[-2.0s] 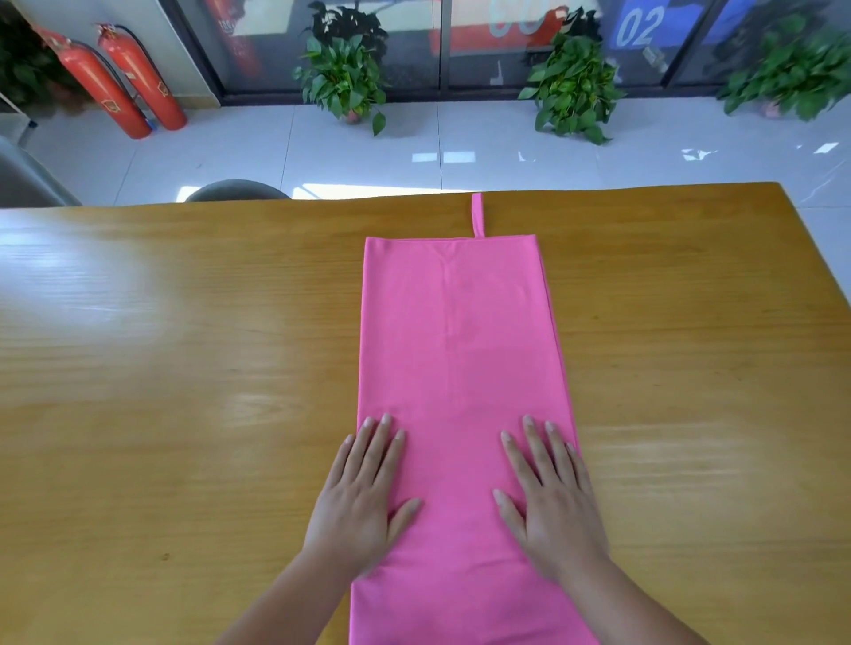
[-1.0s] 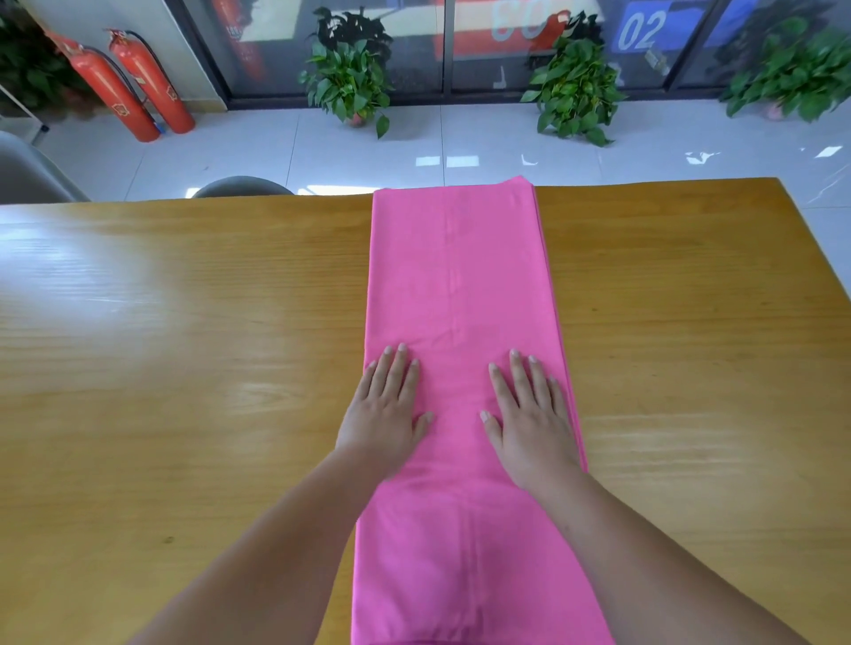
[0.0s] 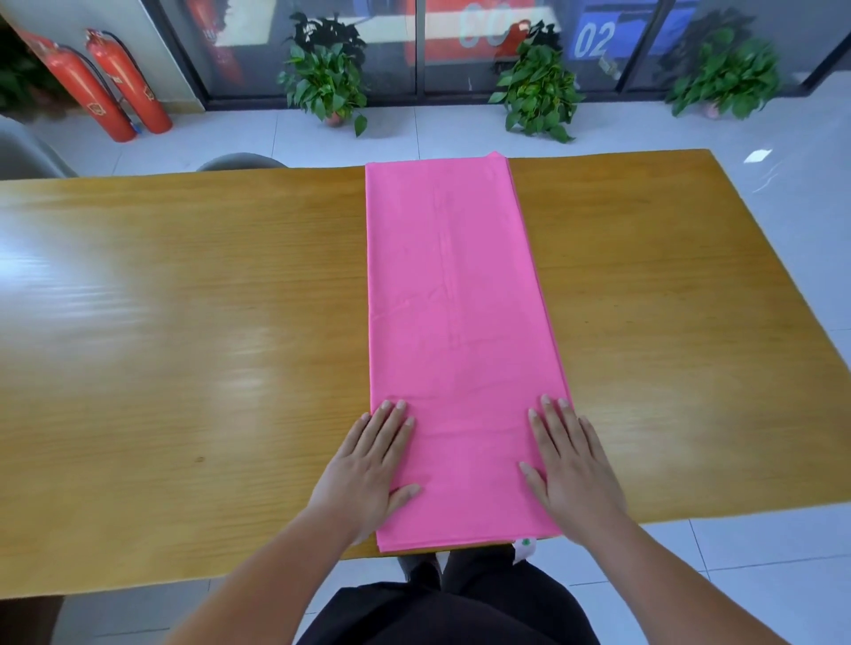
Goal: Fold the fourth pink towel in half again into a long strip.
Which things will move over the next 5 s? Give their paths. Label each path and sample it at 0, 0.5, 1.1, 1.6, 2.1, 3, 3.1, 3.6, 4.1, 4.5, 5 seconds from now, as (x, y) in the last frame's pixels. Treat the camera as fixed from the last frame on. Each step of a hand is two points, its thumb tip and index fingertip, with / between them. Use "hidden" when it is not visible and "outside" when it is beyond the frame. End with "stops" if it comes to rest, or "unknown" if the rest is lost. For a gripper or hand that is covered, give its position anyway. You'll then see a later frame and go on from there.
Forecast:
pink towel: (457, 317) (457, 315) (458, 322) (460, 338) (459, 339) (459, 339) (459, 339) (461, 338) (440, 345) (425, 352) (455, 338)
left hand: (418, 481)/(402, 419) (415, 519)/(409, 455) (414, 563)/(389, 493) (408, 563)/(392, 502) (358, 450)/(351, 403) (372, 319)/(377, 286) (372, 318)/(371, 285) (382, 292)/(376, 257) (357, 298)/(358, 270) (343, 263)/(343, 257) (417, 211)/(413, 221)
right hand: (527, 459)/(544, 411) (522, 502)/(519, 443) (541, 553)/(533, 482) (547, 564)/(538, 491) (413, 479)/(429, 417) (354, 422)/(378, 380) (358, 420)/(384, 379) (386, 423)/(383, 380) (364, 436)/(363, 386) (303, 411)/(355, 376) (428, 368)/(458, 352)

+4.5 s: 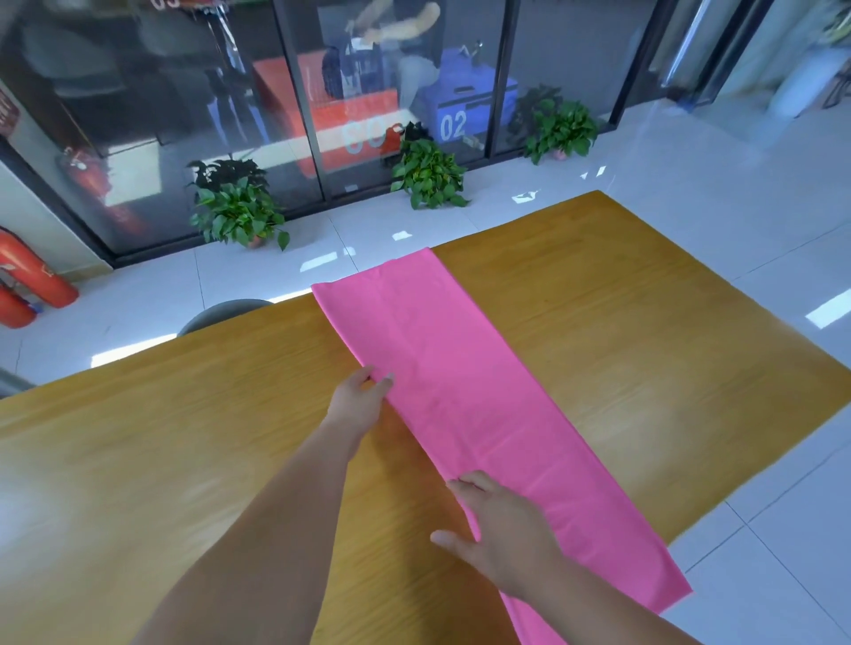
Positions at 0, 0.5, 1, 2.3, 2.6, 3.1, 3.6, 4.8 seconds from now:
pink towel: (472, 426) (495, 402) (504, 401) (523, 409) (529, 412) (524, 410) (524, 409) (545, 449)
left hand: (393, 373)/(378, 367) (452, 308)/(436, 316) (530, 324)/(503, 326) (631, 640)/(607, 592) (642, 634)/(612, 608) (655, 634)/(621, 618) (633, 629)/(619, 614) outside
right hand: (432, 526)/(448, 472) (538, 436)/(531, 414) (588, 455)/(573, 422) (693, 545)/(680, 532) (699, 543)/(688, 531) (697, 564)/(693, 556) (709, 572)/(692, 556) (746, 620)/(725, 608)

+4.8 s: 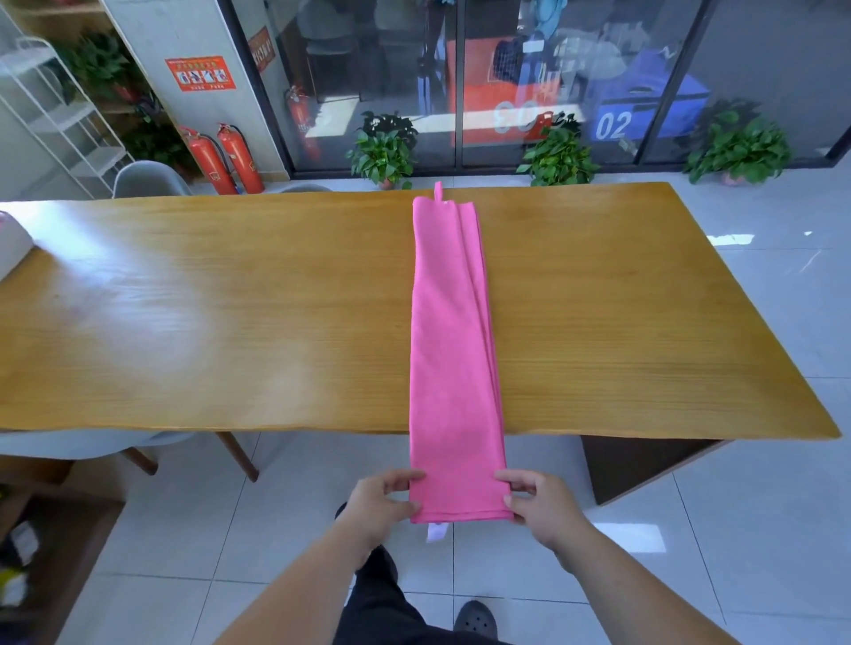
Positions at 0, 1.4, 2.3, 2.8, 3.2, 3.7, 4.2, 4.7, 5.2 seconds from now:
pink towel: (453, 346) (455, 345) (454, 336) (456, 330) (456, 312) (460, 318) (459, 316) (456, 307) (453, 280)
left hand: (418, 512)/(426, 479) (424, 428)/(437, 411) (406, 287)/(397, 262) (417, 257)/(404, 243) (423, 241)/(413, 232) (435, 236)/(434, 236) (432, 237)/(427, 233) (430, 235)/(426, 232) (427, 207)/(422, 204)
right hand: (509, 502)/(492, 479) (466, 411)/(482, 426) (468, 283)/(475, 272) (459, 245)/(471, 244) (471, 234)/(473, 241) (484, 244)/(481, 248) (482, 237)/(491, 238) (469, 231)/(477, 232) (477, 200)/(475, 202)

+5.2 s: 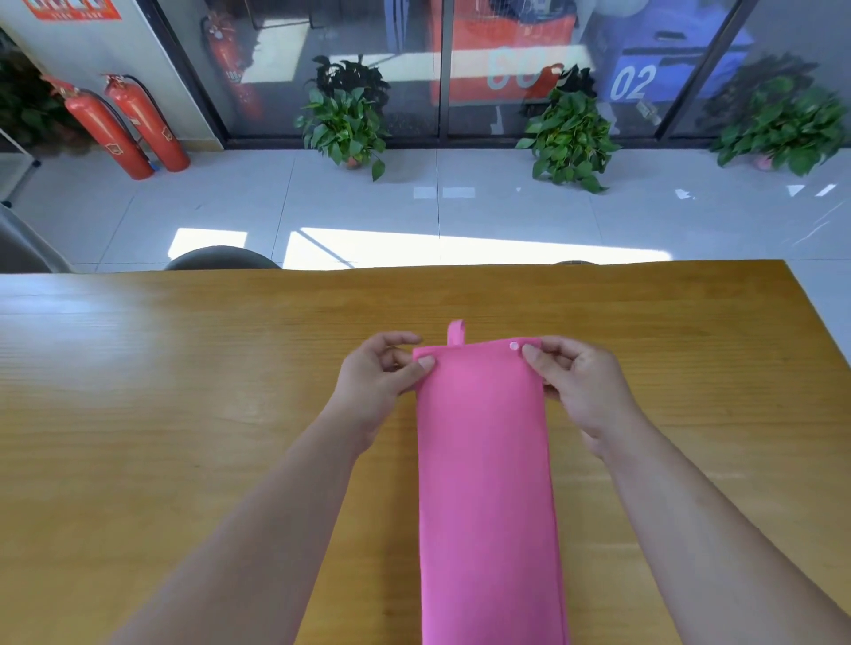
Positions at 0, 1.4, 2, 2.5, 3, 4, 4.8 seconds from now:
pink towel: (489, 559) (480, 535) (484, 507) (480, 484) (476, 457) (471, 427) (477, 446)
left hand: (431, 367)/(420, 350) (390, 445)/(380, 402) (390, 443)/(381, 402) (388, 444)/(378, 401) (388, 444)/(378, 401) (389, 444)/(379, 402) (480, 626)/(459, 533)
right hand: (522, 358)/(517, 355) (419, 408)/(434, 359) (435, 424)/(458, 377) (436, 473)/(460, 419) (436, 517)/(461, 456) (438, 550)/(460, 485) (478, 612)/(492, 538)

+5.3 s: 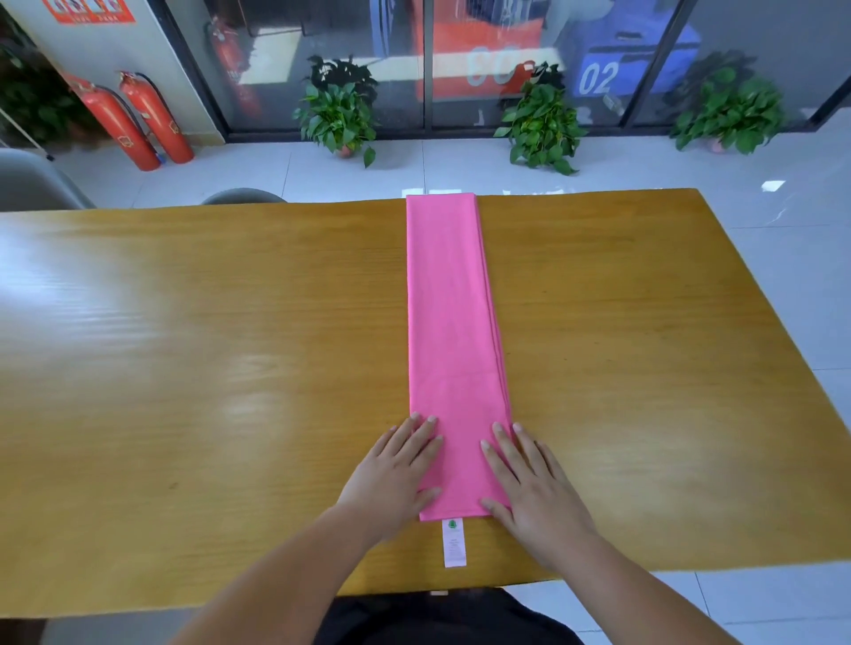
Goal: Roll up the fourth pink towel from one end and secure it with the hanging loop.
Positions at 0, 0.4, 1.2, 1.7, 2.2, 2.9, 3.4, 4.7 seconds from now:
pink towel: (453, 313) (460, 325) (462, 330) (460, 330) (457, 326) stops
left hand: (440, 484)/(438, 430) (426, 531)/(427, 511) (427, 514)/(429, 506) (424, 493)/(421, 489) (426, 501)/(432, 495) (424, 489)/(428, 475) (421, 472)/(430, 470) (426, 457)/(412, 449)
right hand: (486, 494)/(493, 439) (529, 532)/(518, 504) (517, 490)/(514, 483) (519, 492)/(517, 482) (523, 491)/(512, 484) (519, 479)/(510, 467) (520, 462)/(516, 458) (518, 455)/(527, 439)

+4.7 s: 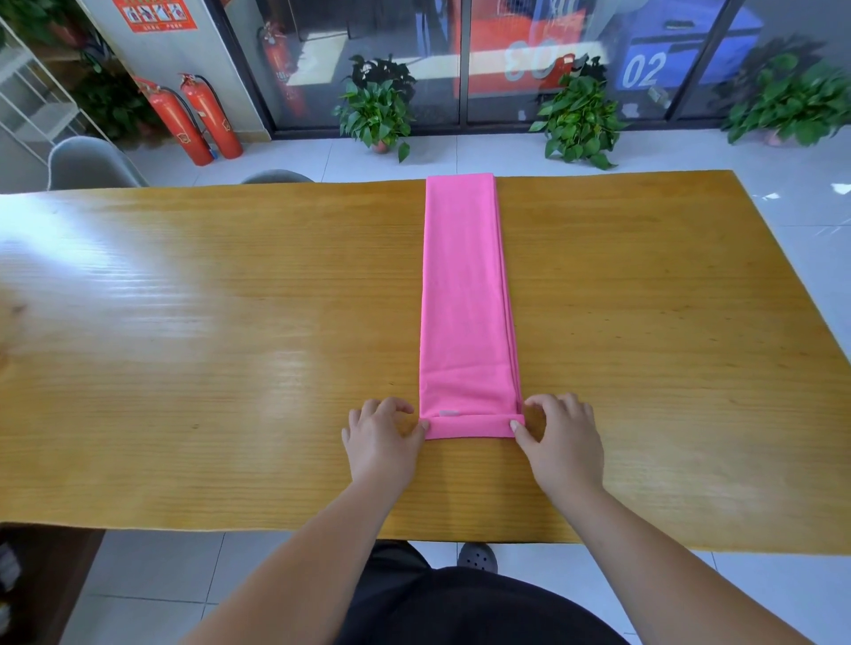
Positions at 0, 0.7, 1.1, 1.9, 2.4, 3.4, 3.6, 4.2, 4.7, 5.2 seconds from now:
pink towel: (465, 290) (465, 287) (466, 293) (467, 290) (467, 298) (468, 294) (469, 303) (468, 296) (471, 309) (471, 306)
left hand: (425, 417)/(412, 409) (425, 431)/(430, 408) (431, 423)/(416, 413) (422, 429)/(428, 406) (431, 418)/(416, 410) (428, 412)/(422, 395) (427, 412)/(417, 405) (428, 424)/(428, 394) (427, 404)/(422, 393) (424, 413)/(429, 397)
right hand: (516, 421)/(526, 407) (522, 433)/(517, 413) (520, 427)/(522, 416) (521, 425)/(515, 404) (521, 415)/(528, 405) (520, 409)/(519, 391) stops

